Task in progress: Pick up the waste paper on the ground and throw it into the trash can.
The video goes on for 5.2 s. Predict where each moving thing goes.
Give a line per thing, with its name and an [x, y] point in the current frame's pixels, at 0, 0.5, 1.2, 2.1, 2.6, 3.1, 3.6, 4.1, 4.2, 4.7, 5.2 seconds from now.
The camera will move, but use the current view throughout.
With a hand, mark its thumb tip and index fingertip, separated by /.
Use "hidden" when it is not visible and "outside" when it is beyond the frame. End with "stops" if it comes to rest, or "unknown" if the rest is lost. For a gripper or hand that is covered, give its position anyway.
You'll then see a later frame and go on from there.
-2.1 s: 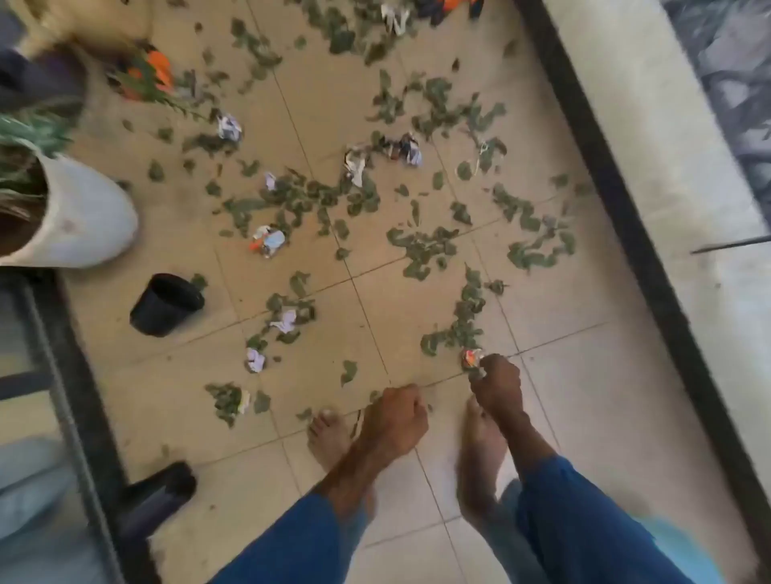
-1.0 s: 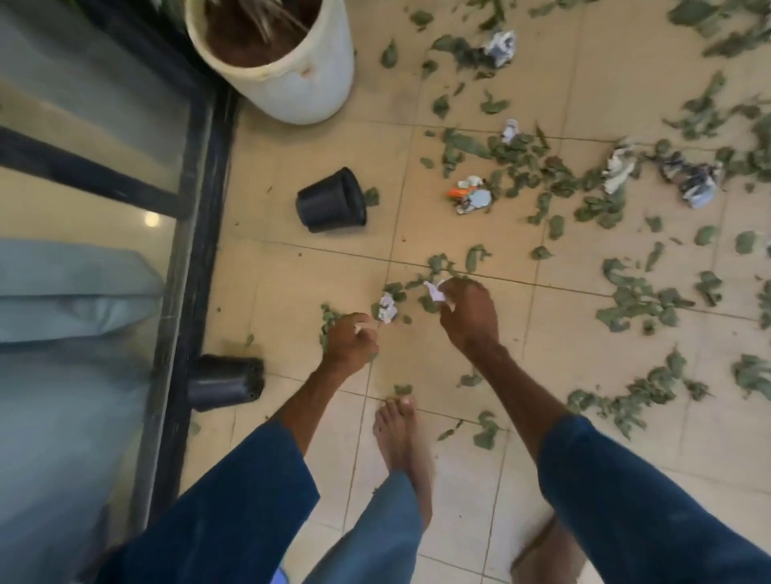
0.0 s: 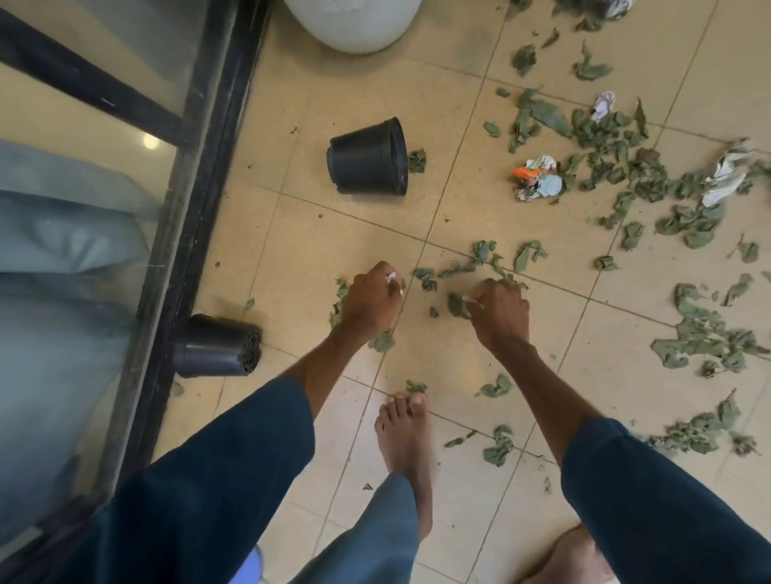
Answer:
small yellow and white paper scrap: [362, 325] [362, 325] [402, 322] hidden hidden hidden hidden hidden hidden hidden hidden
left hand: [395, 281]/[394, 281] [302, 354]/[313, 369] [293, 402]/[309, 405] unknown
right hand: [472, 303]/[480, 295] [369, 339]/[361, 310] [388, 345]/[382, 324] unknown

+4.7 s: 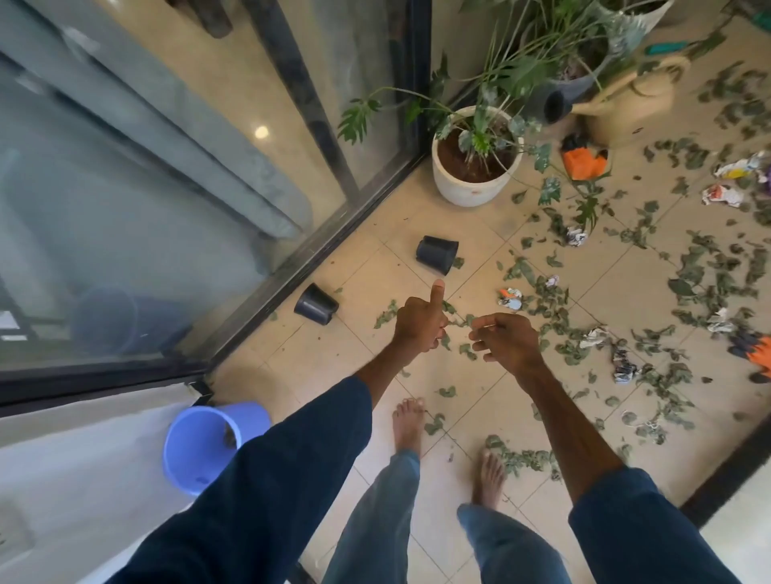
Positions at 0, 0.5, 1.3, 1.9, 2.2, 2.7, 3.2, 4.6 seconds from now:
crumpled orange, blue and white paper: [511, 299] [511, 299] [505, 301] [527, 290] [550, 294] [591, 313] [568, 313] [577, 330]
long crumpled off-white paper: [593, 338] [593, 338] [593, 338] [593, 338] [593, 338] [593, 338] [602, 333] [588, 375]
left hand: [440, 279]/[443, 322] [508, 285]/[510, 307] [482, 304]/[482, 307] [539, 277]/[534, 293] [554, 287]/[548, 299] [596, 308]/[586, 316] [580, 307]/[563, 318] [591, 329]/[570, 336]
right hand: [483, 334]/[474, 332] [553, 320]/[546, 316] [512, 304]/[510, 295] [526, 298]/[530, 289] [581, 320]/[579, 317] [614, 337]/[613, 351] [600, 339]/[608, 340] [602, 383]/[603, 379]

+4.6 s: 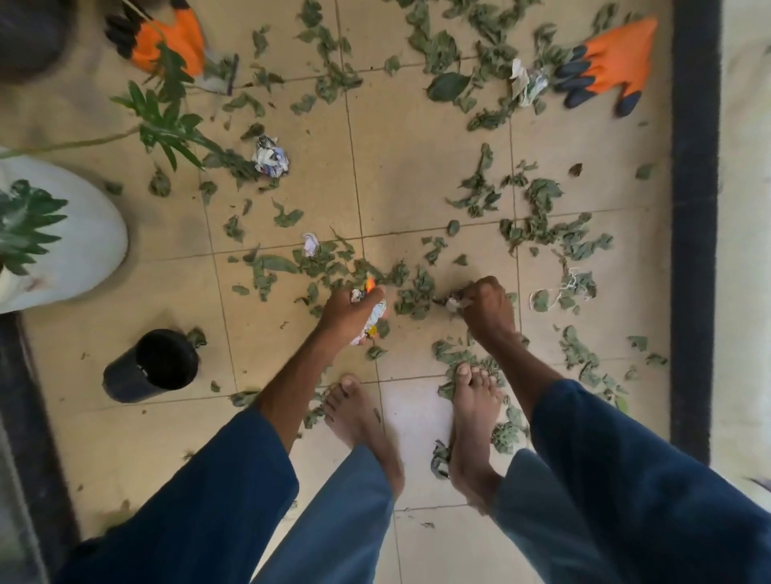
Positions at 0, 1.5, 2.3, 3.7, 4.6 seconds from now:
crumpled orange, blue and white paper: [371, 307] [449, 226] [454, 261] [323, 176] [50, 256]
long crumpled off-white paper: [455, 303] [483, 246] [468, 286] hidden hidden
crumpled dark printed paper: hidden [435, 271] [434, 296] [384, 236] [222, 315]
tangled white string: [566, 285] [566, 285] [561, 284] [301, 257] hidden
left hand: [385, 286]/[377, 312] [494, 212]/[470, 245] [478, 266]/[465, 276] [246, 95]/[404, 163] [76, 241]/[138, 239]
right hand: [474, 305]/[472, 297] [522, 271]/[505, 235] [565, 302]/[556, 311] [287, 306]/[246, 294] [280, 159]/[270, 205]

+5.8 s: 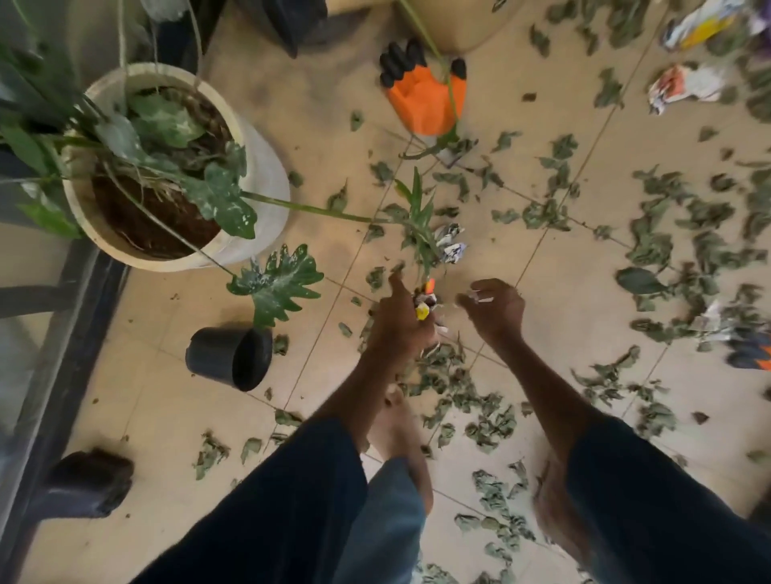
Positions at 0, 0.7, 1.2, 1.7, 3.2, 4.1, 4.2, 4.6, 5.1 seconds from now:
crumpled orange, blue and white paper: [429, 291] [483, 292] [578, 316] [616, 318] [724, 70] outside outside outside outside
tiny crumpled lilac-white paper: [477, 296] [541, 308] hidden hidden hidden hidden hidden hidden hidden
white printed paper ball: [449, 244] [478, 277] [571, 305] [614, 307] hidden hidden hidden hidden hidden
tangled white string: [434, 343] hidden hidden hidden [748, 191] outside outside outside outside
crumpled off-white paper: [711, 321] [711, 321] [711, 321] [698, 319] outside outside outside outside outside
left hand: [431, 314]/[402, 283] [465, 314]/[471, 265] [555, 337]/[567, 289] [597, 334]/[605, 298] outside/[679, 94] outside outside outside outside/[756, 110]
right hand: [457, 299]/[469, 294] [523, 306]/[534, 301] [686, 348]/[695, 344] [684, 326]/[710, 323] outside outside outside outside outside

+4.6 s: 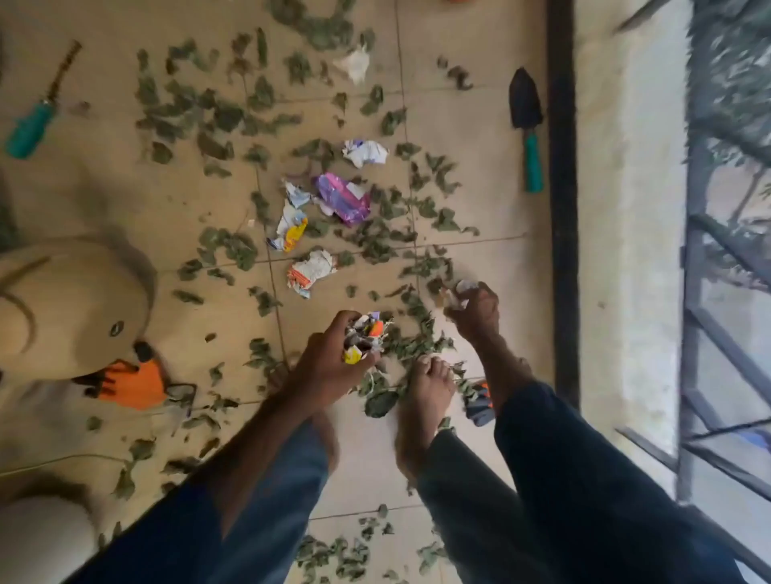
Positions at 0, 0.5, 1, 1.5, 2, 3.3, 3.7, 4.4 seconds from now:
crumpled orange, blue and white paper: [375, 329] [327, 333] [270, 296] [263, 288] [275, 283] [267, 305] [266, 288] [278, 236]
tangled white string: [317, 412] [289, 366] [271, 337] [261, 332] [270, 324] [256, 348] [265, 327] hidden
crumpled off-white paper: [448, 299] [422, 291] hidden hidden hidden hidden hidden hidden
crumpled white and orange paper: [311, 272] [311, 272] [314, 262] [312, 301] [323, 298] [330, 314] [335, 298] [342, 208]
purple wrapper: [343, 199] [343, 199] [343, 199] [343, 199] [343, 199] [343, 199] [343, 199] [328, 187]
left hand: [376, 353]/[364, 322] [331, 350]/[318, 338] [266, 311]/[251, 300] [260, 306]/[250, 290] [275, 301]/[262, 292] [267, 324]/[251, 314] [268, 307]/[255, 299] [271, 253]/[257, 240]
right hand: [443, 312]/[456, 309] [431, 304]/[434, 285] [309, 281]/[309, 283] [321, 310]/[313, 306] [337, 302]/[319, 295] [348, 326]/[334, 317] [331, 310]/[317, 289] [335, 216]/[332, 194]

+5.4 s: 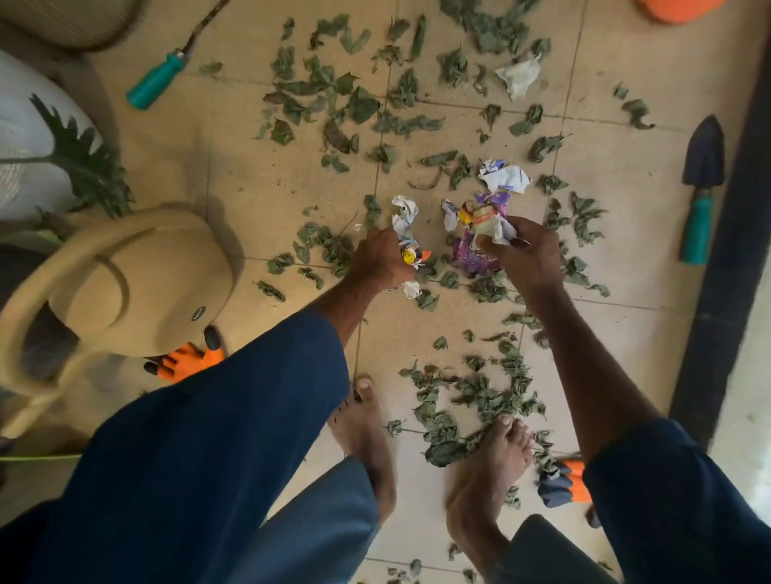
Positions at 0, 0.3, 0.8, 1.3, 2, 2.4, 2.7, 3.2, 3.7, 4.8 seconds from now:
crumpled orange, blue and white paper: [423, 256] [409, 268] [405, 278] [412, 309] [427, 299] [408, 281] [406, 286] [373, 223] [448, 67] outside
crumpled white and orange paper: [484, 224] [477, 218] [437, 220] [477, 220] [495, 179] [487, 181] [502, 172] [515, 144] outside outside
crumpled white and yellow paper: [406, 223] [399, 233] [371, 242] [379, 259] [427, 256] [421, 236] [382, 228] [362, 144] outside outside
purple wrapper: [473, 252] [465, 246] [436, 245] [457, 254] [495, 210] [491, 212] [484, 214] [479, 229] [567, 73] [653, 51]
crumpled white and blue paper: [505, 177] [505, 177] [505, 177] [505, 177] [515, 178] [497, 179] [522, 178] [537, 167] outside [652, 16]
left hand: [411, 275]/[396, 260] [400, 285]/[382, 279] [394, 294]/[377, 274] [398, 321]/[384, 251] [410, 309]/[415, 274] [396, 291]/[383, 275] [394, 301]/[375, 281] [365, 255]/[369, 158] [461, 96]/[440, 34] outside
right hand: [480, 243]/[488, 228] [471, 238]/[477, 221] [434, 228]/[446, 217] [471, 243]/[475, 232] [501, 197]/[509, 171] [490, 189]/[483, 167] [502, 194]/[515, 167] [507, 188]/[515, 194] outside/[541, 15] outside/[648, 21]

